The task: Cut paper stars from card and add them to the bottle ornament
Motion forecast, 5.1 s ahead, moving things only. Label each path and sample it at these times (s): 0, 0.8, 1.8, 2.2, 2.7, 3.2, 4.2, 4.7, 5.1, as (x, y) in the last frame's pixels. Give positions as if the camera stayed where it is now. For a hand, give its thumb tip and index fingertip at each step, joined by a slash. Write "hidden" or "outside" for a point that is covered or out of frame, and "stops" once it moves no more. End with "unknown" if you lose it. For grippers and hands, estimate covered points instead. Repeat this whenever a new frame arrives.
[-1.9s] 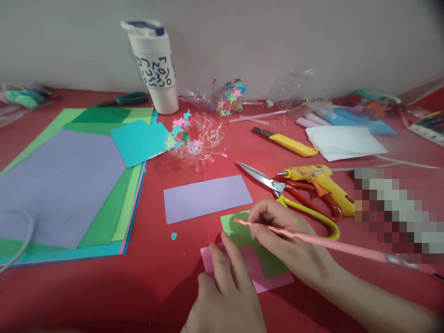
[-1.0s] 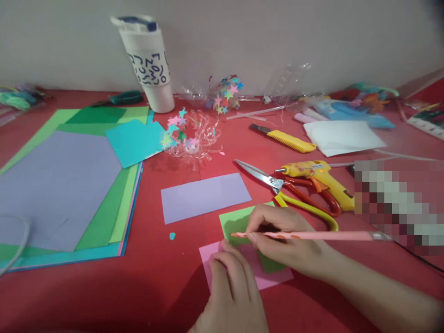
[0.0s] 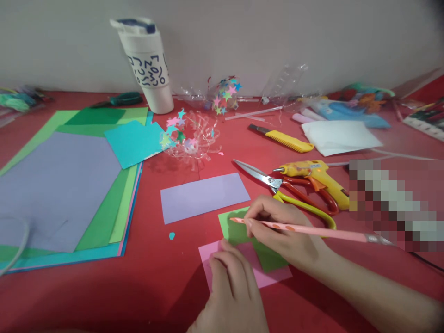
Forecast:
left hand: (235, 281)/(234, 252) (233, 282)/(235, 252) (236, 283)/(236, 251) (234, 276)/(239, 244) stops
right hand: (247, 219)/(253, 230) (250, 219)/(254, 229) (259, 228)/(265, 236) (257, 229)/(266, 237) (254, 229)/(261, 238) (243, 227)/(246, 236) (253, 221)/(262, 231) (255, 220)/(265, 228) (253, 223)/(263, 232)

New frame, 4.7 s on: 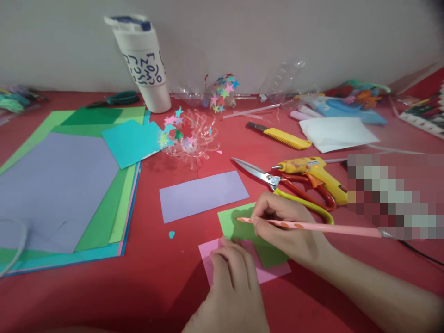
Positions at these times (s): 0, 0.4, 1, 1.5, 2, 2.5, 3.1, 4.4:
pink pencil: (316, 227) (316, 231) (320, 244) (304, 217) (304, 244) (326, 226) (322, 234) (309, 227)
left hand: (235, 276)/(239, 244) (236, 277)/(239, 245) (237, 276)/(239, 244) (236, 277)/(240, 244) (232, 273)/(236, 243) (233, 275)/(237, 244) (233, 273)/(237, 246) (248, 278)/(242, 255)
right hand: (254, 217)/(263, 225) (252, 220)/(262, 228) (251, 231)/(260, 244) (253, 213)/(259, 222) (250, 209)/(239, 210) (253, 210)/(248, 214) (252, 227)/(250, 233) (251, 225)/(255, 231)

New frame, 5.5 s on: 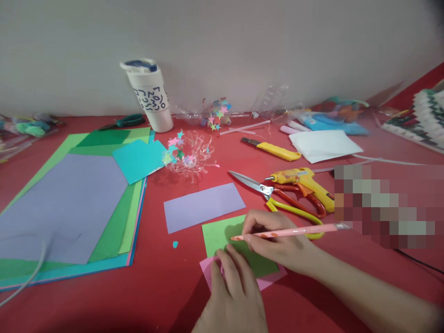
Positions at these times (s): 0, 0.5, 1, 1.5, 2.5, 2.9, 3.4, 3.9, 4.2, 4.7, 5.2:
pink pencil: (291, 232) (292, 227) (292, 226) (289, 222) (293, 226) (294, 226) (293, 227) (293, 229) (292, 228) (291, 229) (291, 234)
right hand: (247, 235)/(252, 243) (245, 226)/(249, 234) (244, 224)/(249, 231) (246, 221)/(249, 229) (245, 222)/(247, 230) (250, 224)/(252, 232) (253, 229)/(259, 234) (254, 230)/(261, 236) (254, 230)/(260, 236) (246, 230)/(250, 237) (239, 229)/(243, 238)

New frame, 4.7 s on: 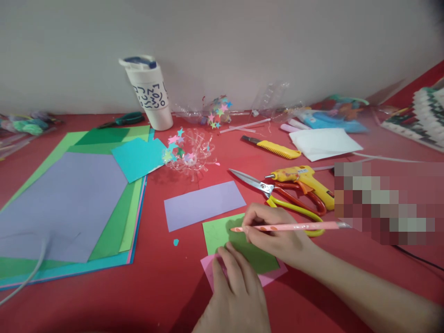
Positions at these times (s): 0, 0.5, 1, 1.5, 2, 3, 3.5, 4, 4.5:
pink pencil: (291, 227) (292, 231) (297, 233) (303, 233) (301, 228) (311, 239) (309, 248) (315, 237) (282, 253)
right hand: (247, 227)/(251, 235) (240, 227)/(244, 236) (244, 227)/(249, 236) (251, 225)/(257, 233) (256, 223)/(261, 229) (253, 229)/(259, 237) (249, 236)/(255, 247) (251, 214)/(251, 220) (248, 222)/(237, 220)

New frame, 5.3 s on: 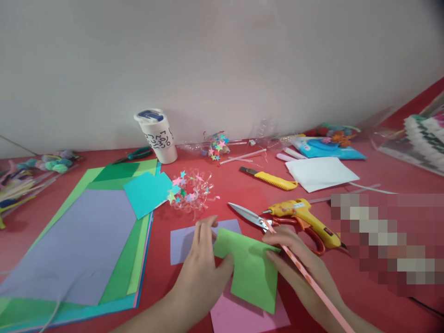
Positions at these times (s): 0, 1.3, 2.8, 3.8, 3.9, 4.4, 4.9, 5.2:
pink pencil: (305, 275) (228, 302) stops
light green card piece: (248, 265) (244, 257) (195, 198) (227, 221) (227, 222) (230, 229) (224, 254) (232, 285)
scissors with yellow and red handles: (268, 225) (269, 226) hidden (280, 283) (282, 283) (288, 278) (282, 283) (295, 267)
left hand: (221, 252)/(222, 225) (229, 247)/(223, 237) (193, 215)/(187, 206) (225, 241)/(225, 230) (228, 242)/(226, 234) (216, 228)/(216, 236) (220, 236)/(214, 249) (239, 258)/(235, 268)
right hand: (271, 250)/(265, 246) (291, 242)/(280, 234) unknown

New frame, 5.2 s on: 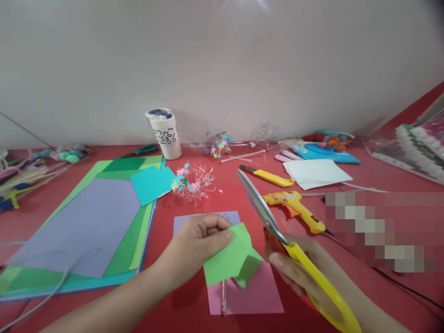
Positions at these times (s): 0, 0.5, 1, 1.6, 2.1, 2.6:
light green card piece: (228, 253) (246, 250) (214, 189) (223, 197) (227, 207) (233, 226)
scissors with yellow and red handles: (284, 240) (281, 208) (279, 235) (273, 250) (269, 251) (271, 234)
left hand: (235, 232)/(231, 241) (243, 252)/(241, 254) (211, 192)/(207, 195) (221, 203)/(218, 209) (227, 211)/(223, 219) (239, 224)/(235, 230)
right hand: (261, 251)/(281, 268) (260, 228)/(273, 240) (269, 247)/(295, 261) (260, 259)/(279, 275) (259, 262)/(277, 276) (256, 243)/(272, 256)

